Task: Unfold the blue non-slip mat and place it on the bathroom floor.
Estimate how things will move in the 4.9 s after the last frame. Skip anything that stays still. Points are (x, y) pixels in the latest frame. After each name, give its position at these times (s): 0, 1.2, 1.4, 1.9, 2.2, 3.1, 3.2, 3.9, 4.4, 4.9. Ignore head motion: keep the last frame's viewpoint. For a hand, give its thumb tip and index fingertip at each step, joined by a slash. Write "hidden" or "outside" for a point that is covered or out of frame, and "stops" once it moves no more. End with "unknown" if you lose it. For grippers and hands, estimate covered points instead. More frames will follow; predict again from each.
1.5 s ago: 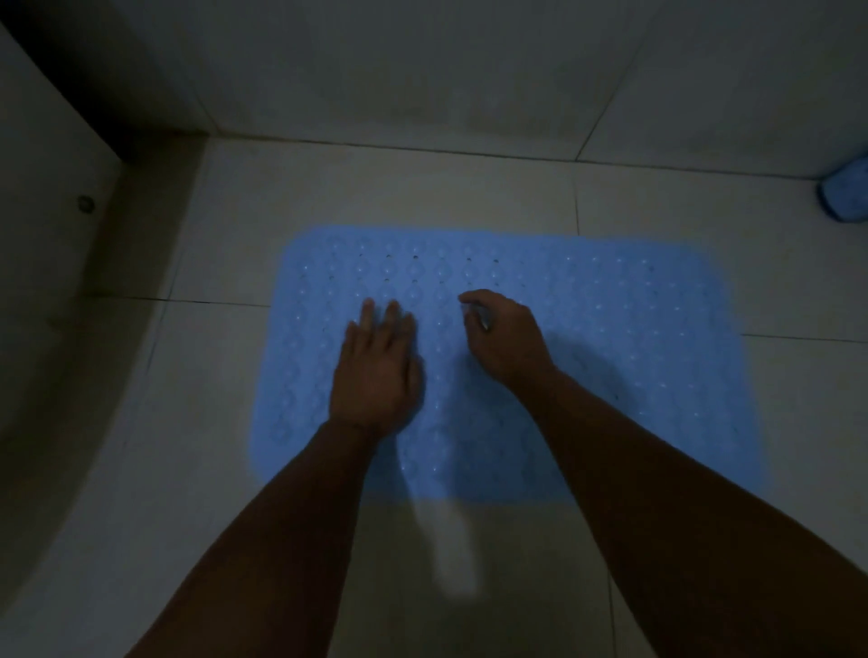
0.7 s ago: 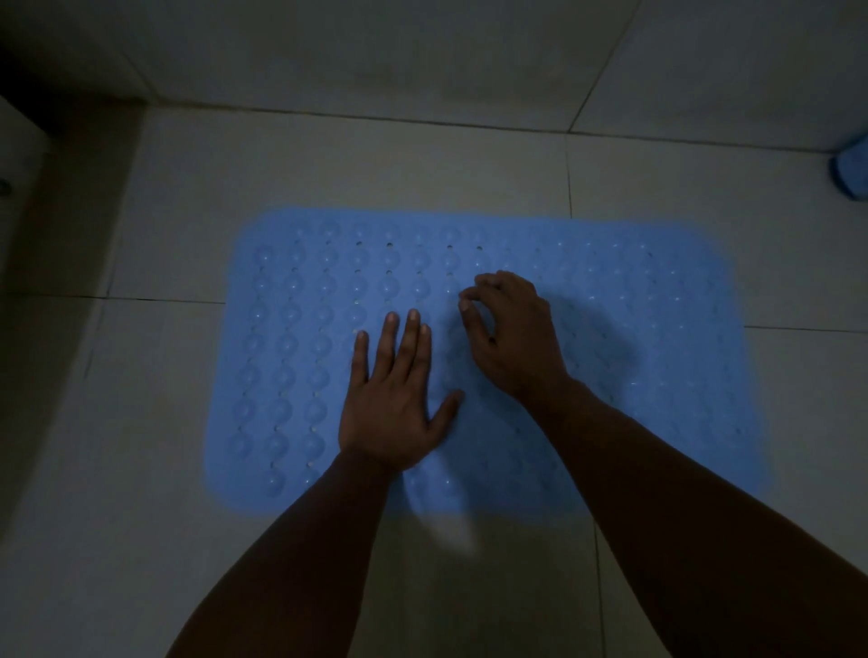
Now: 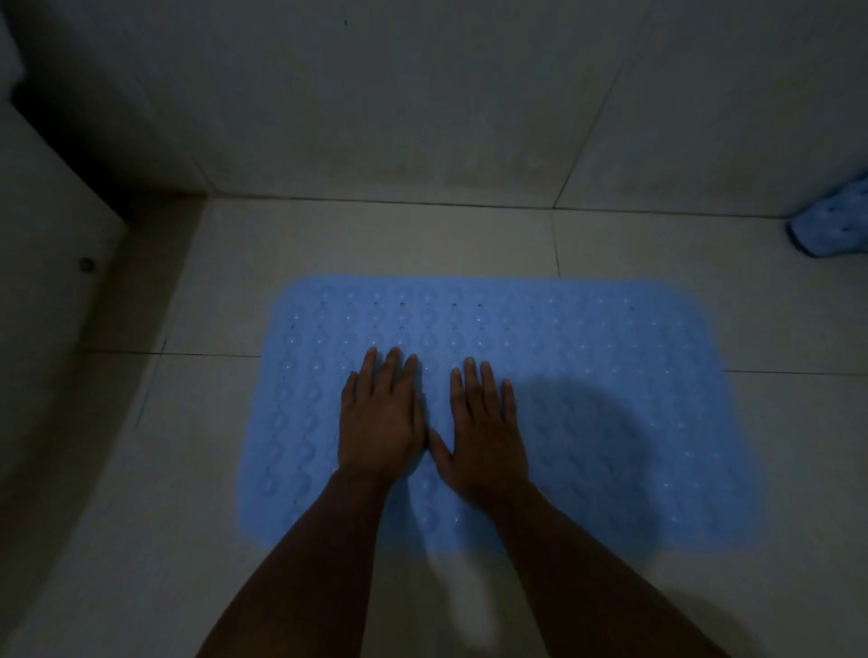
left hand: (414, 394)/(406, 363) (536, 421)/(522, 379) (585, 452)/(555, 388) (579, 449)/(551, 391) (578, 438)/(551, 387) (548, 390)/(539, 357) (544, 391)/(533, 358) (626, 427)/(617, 386) (692, 455)/(659, 391) (691, 452)/(662, 391)
right hand: (432, 426)/(461, 373) (549, 342)/(545, 328) (587, 364)/(580, 356) (627, 392)/(620, 384) (629, 389)/(626, 374) (553, 435)/(577, 386) (552, 436)/(577, 385) (682, 364)/(672, 353) (734, 391)/(722, 381) (749, 402)/(736, 390)

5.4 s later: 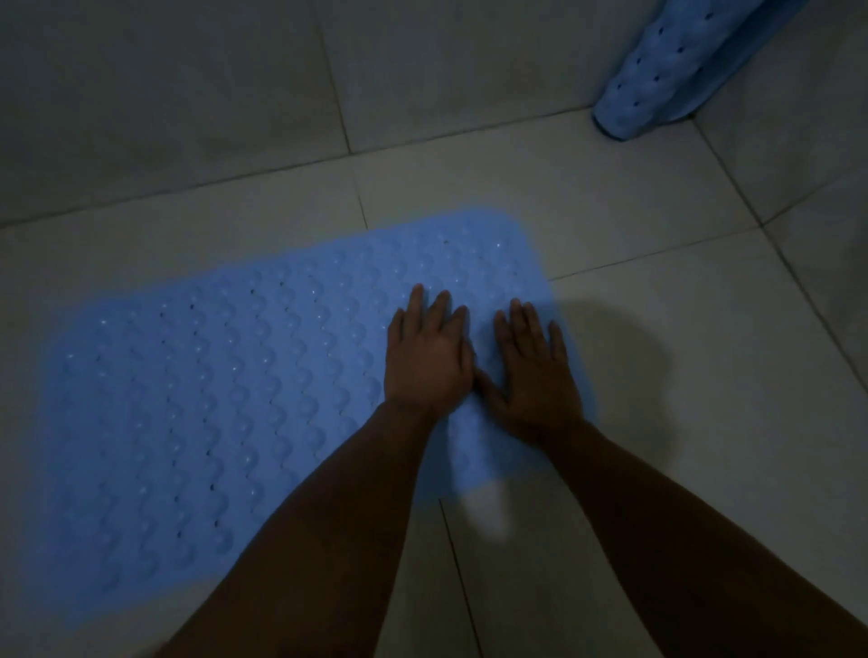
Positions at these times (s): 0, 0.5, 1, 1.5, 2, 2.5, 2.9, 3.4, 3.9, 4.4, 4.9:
left hand: (464, 339)/(456, 309) (450, 347)/(445, 319) (434, 340)/(429, 313) (426, 349)/(424, 323) (467, 412)/(448, 361) (485, 422)/(454, 368) (486, 423)/(458, 364) (308, 451)/(309, 410) (284, 455)/(281, 409) (349, 444)/(331, 394) (366, 447)/(330, 391)
right hand: (478, 371)/(505, 321) (471, 378)/(509, 315) (456, 388)/(476, 331) (441, 412)/(472, 347) (486, 335)/(480, 319) (493, 345)/(496, 336) (505, 360)/(507, 347) (347, 446)/(368, 395) (331, 457)/(362, 388) (341, 386)/(355, 362) (360, 379)/(359, 360)

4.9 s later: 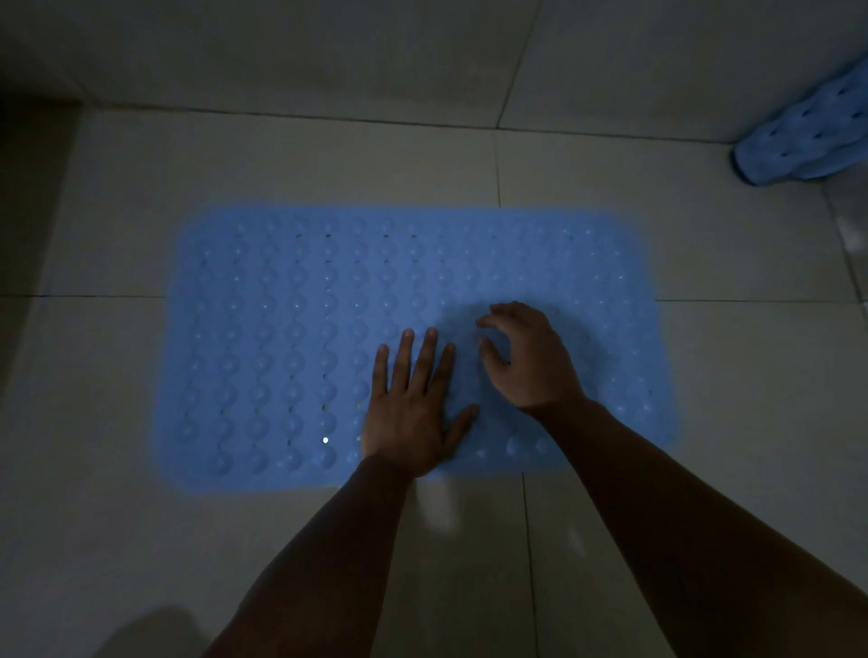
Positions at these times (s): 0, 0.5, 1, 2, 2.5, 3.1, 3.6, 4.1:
left hand: (471, 406)/(444, 346) (387, 362)/(389, 331) (267, 378)/(256, 339) (357, 405)/(326, 350) (372, 426)/(331, 349) (167, 400)/(157, 351) (135, 402)/(122, 361) (252, 401)/(197, 354)
right hand: (483, 343)/(482, 326) (422, 340)/(427, 312) (306, 397)/(342, 345) (343, 331)/(347, 318) (382, 346)/(383, 341) (210, 416)/(248, 352) (185, 423)/(237, 349) (233, 345)/(245, 327)

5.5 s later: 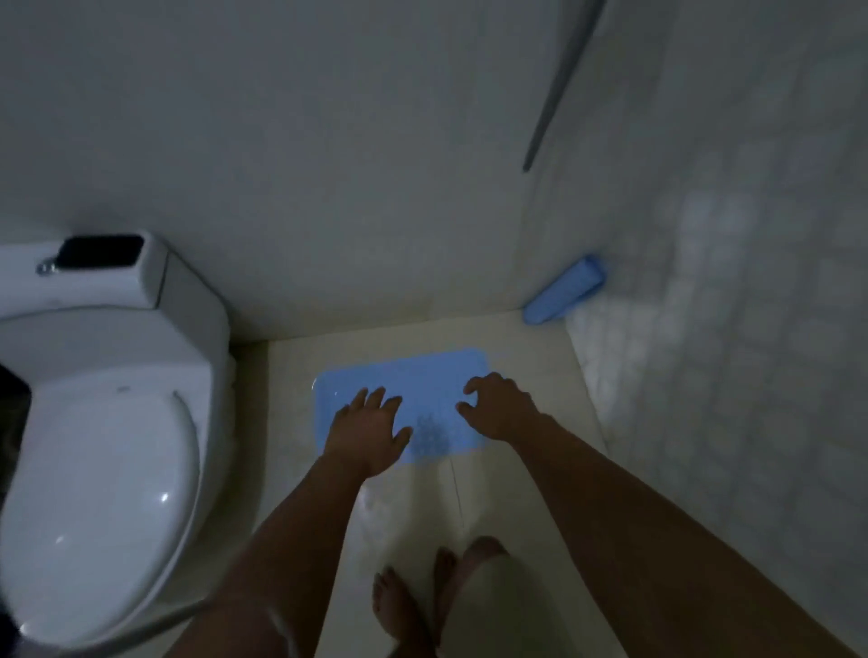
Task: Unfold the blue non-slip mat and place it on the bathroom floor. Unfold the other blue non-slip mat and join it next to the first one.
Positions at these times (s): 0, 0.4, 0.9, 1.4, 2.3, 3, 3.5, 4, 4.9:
blue non-slip bath mat: (564, 290) (564, 290) (564, 290) (562, 295) (525, 318) (418, 372) (454, 376) (475, 472) (446, 521)
left hand: (410, 424)/(396, 389) (506, 352)/(503, 309) (581, 311)/(573, 291) (608, 259)/(600, 258) (578, 267)/(571, 248) (509, 335)/(488, 325) (493, 375)/(476, 359) (434, 495)/(422, 485) (388, 479)/(376, 471)
right hand: (456, 404)/(465, 390) (560, 356)/(570, 348) (625, 319)/(625, 320) (593, 272)/(604, 261) (600, 267)/(598, 272) (555, 353)/(563, 341) (635, 380)/(623, 361) (641, 478)/(641, 474) (504, 480)/(512, 453)

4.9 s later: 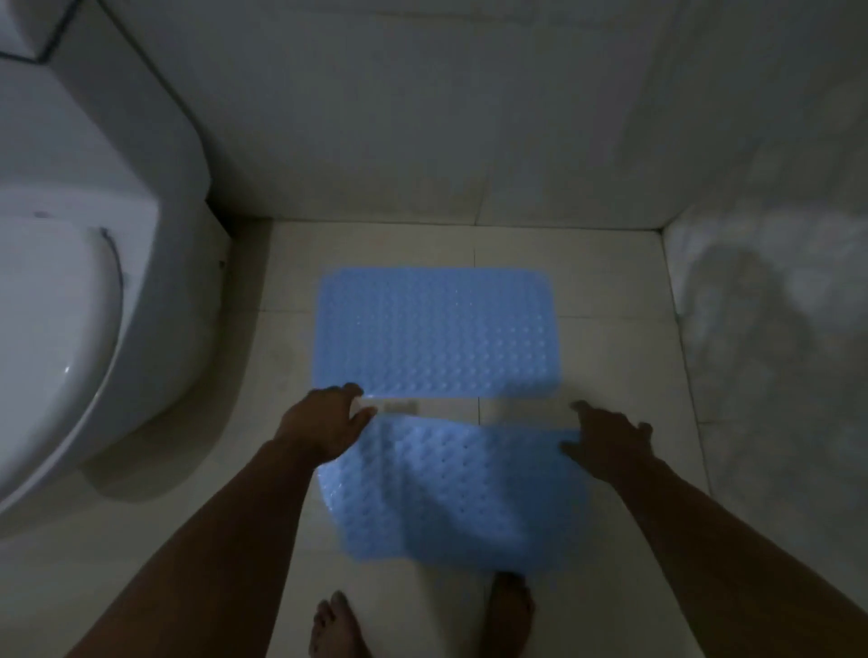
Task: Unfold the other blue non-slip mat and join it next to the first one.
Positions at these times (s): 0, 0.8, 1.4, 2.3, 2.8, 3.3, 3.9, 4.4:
blue non-slip bath mat: (454, 488) (436, 464) (424, 475) (421, 486) (426, 485) (431, 485) stops
left hand: (372, 409)/(358, 395) (401, 492)/(387, 468) (384, 437)/(369, 410) (386, 450)/(362, 420) (386, 450)/(363, 420) (390, 449)/(365, 419) (367, 433)/(344, 407) (366, 437)/(345, 405)
right hand: (556, 445)/(574, 408) (482, 490)/(499, 467) (432, 442)/(476, 413) (432, 453)/(470, 416) (433, 453)/(473, 415) (435, 454)/(475, 413) (396, 427)/(402, 405) (388, 418)/(386, 400)

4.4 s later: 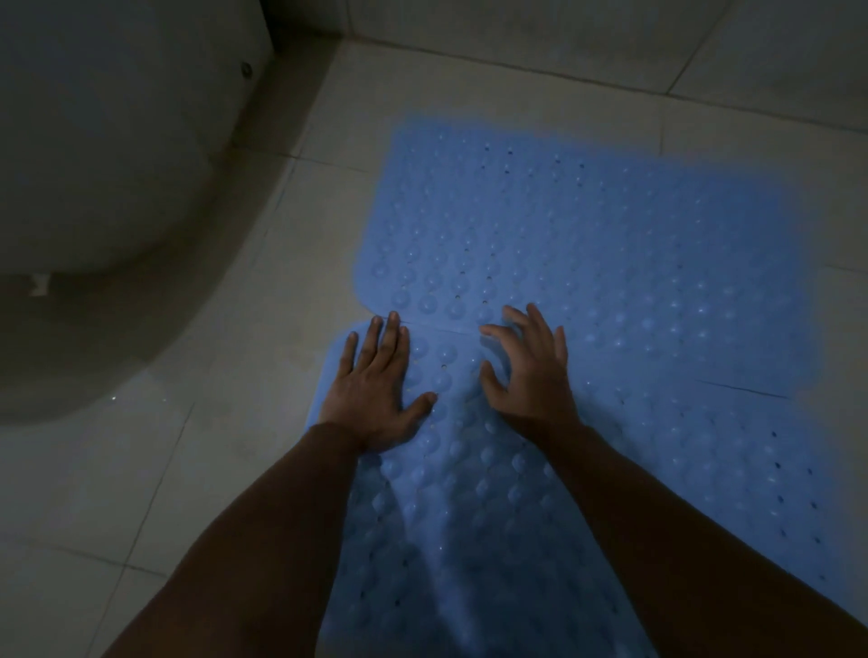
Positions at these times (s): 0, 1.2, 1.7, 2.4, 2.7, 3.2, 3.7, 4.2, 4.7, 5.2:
left hand: (433, 394)/(403, 328) (341, 336)/(336, 305) (474, 397)/(466, 354) (521, 419)/(487, 359) (509, 407)/(490, 359) (465, 385)/(462, 345) (454, 372)/(449, 330) (541, 388)/(525, 333) (619, 442)/(586, 376) (611, 437)/(593, 372)
right hand: (486, 367)/(485, 333) (365, 391)/(412, 337) (506, 328)/(508, 330) (565, 357)/(560, 358) (554, 357)/(550, 356) (482, 410)/(525, 361) (487, 407)/(524, 365) (594, 320)/(577, 333) (645, 376)/(640, 380) (659, 376)/(657, 373)

